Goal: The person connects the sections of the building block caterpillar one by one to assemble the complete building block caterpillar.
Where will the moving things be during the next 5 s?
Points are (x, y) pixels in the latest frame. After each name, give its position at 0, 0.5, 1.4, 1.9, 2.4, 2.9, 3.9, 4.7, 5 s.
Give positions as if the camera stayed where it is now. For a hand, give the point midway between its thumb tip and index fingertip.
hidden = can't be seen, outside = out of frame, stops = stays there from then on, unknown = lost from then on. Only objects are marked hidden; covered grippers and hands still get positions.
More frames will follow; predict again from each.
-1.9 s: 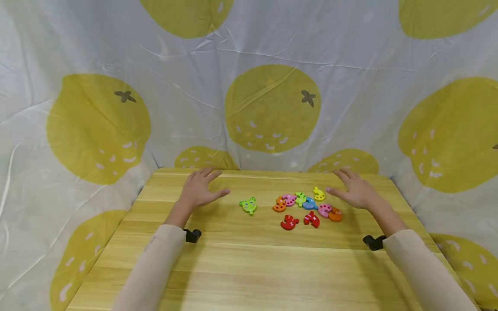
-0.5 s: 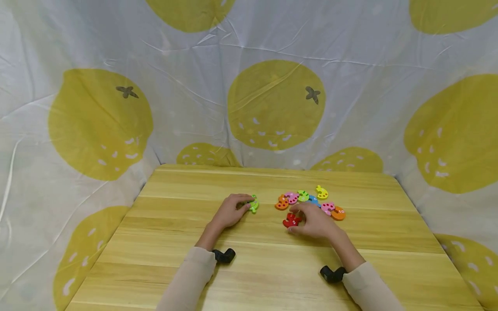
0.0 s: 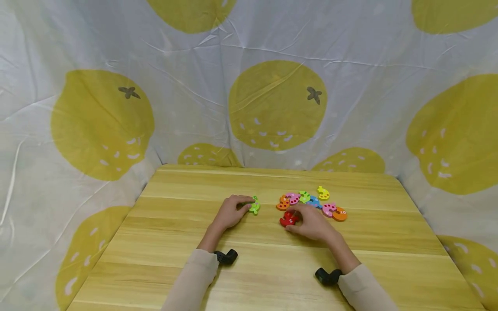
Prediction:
red caterpillar block: (288, 219) (277, 214) (260, 213) (260, 214) (260, 214) (256, 212) stops
orange dotted caterpillar block: (283, 203) (283, 203) (283, 203) (283, 203) (283, 203) (283, 203) (280, 209) (267, 212) (263, 213)
right hand: (281, 221) (270, 217) (253, 214) (252, 215) (252, 215) (275, 206) (274, 209) (261, 213) (257, 215)

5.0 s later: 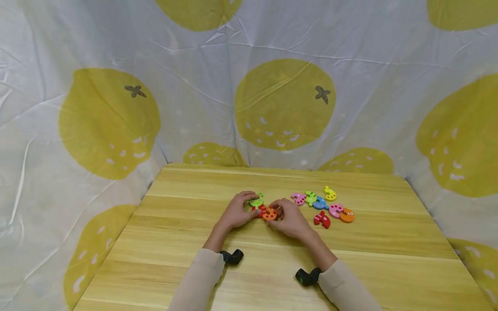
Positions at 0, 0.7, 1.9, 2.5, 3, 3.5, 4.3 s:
pink dotted caterpillar block: (299, 200) (299, 200) (296, 205) (294, 206) (289, 204) (279, 204) (272, 209)
right hand: (263, 216) (262, 217) (287, 207) (286, 208) (282, 205) (271, 206) (265, 212)

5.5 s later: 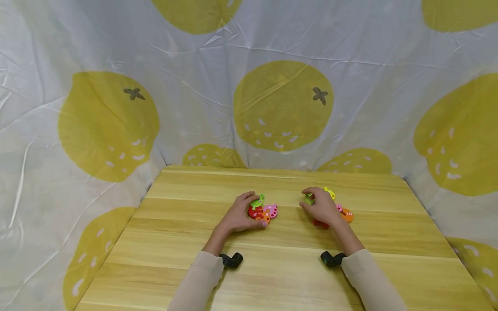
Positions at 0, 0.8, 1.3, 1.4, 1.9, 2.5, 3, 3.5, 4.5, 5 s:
light green caterpillar block: (310, 199) (308, 198) (303, 197) (301, 198) (293, 201) (281, 204) stops
right hand: (296, 199) (301, 199) (296, 198) (295, 199) (286, 202) (275, 206) (272, 208) (272, 210) (308, 202) (311, 204)

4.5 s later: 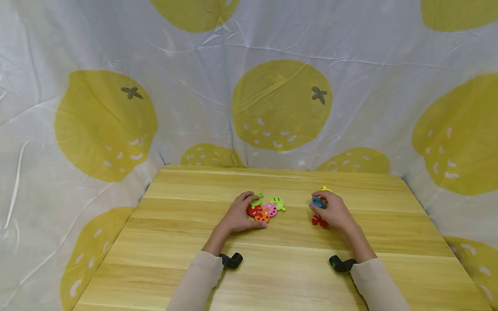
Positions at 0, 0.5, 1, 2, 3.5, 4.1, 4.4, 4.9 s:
blue caterpillar block: (318, 202) (318, 203) (317, 202) (293, 207) (284, 210) stops
right hand: (307, 201) (310, 203) (309, 202) (286, 206) (292, 205) (323, 195) stops

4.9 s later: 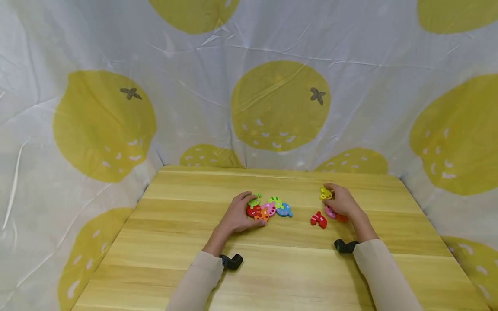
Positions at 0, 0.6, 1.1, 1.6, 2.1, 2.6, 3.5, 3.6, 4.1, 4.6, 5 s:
yellow dotted caterpillar block: (325, 194) (325, 196) (318, 201) (305, 207) (294, 211) (291, 212) (290, 214) stops
right hand: (319, 193) (320, 195) (312, 201) (298, 208) (287, 213) (283, 213) (285, 216) (289, 215) (306, 217) (312, 224) (312, 226)

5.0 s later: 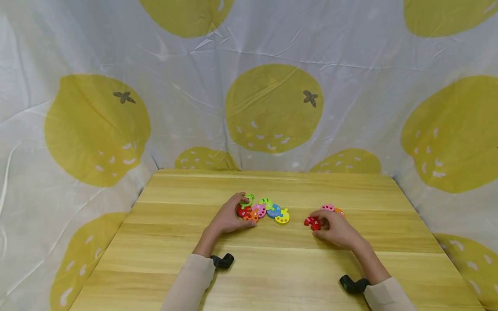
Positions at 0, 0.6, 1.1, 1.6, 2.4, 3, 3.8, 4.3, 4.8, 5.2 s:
red striped caterpillar block: (313, 222) (306, 215) (296, 206) (289, 208) stops
pink dotted caterpillar block: (328, 207) (328, 207) (328, 207) (328, 207) (328, 207) (328, 207) (326, 210) (318, 209) (316, 210) (314, 207)
right hand: (308, 227) (301, 219) (291, 209) (284, 211) (283, 214) (288, 214) (320, 213) (312, 210) (310, 212) (307, 209)

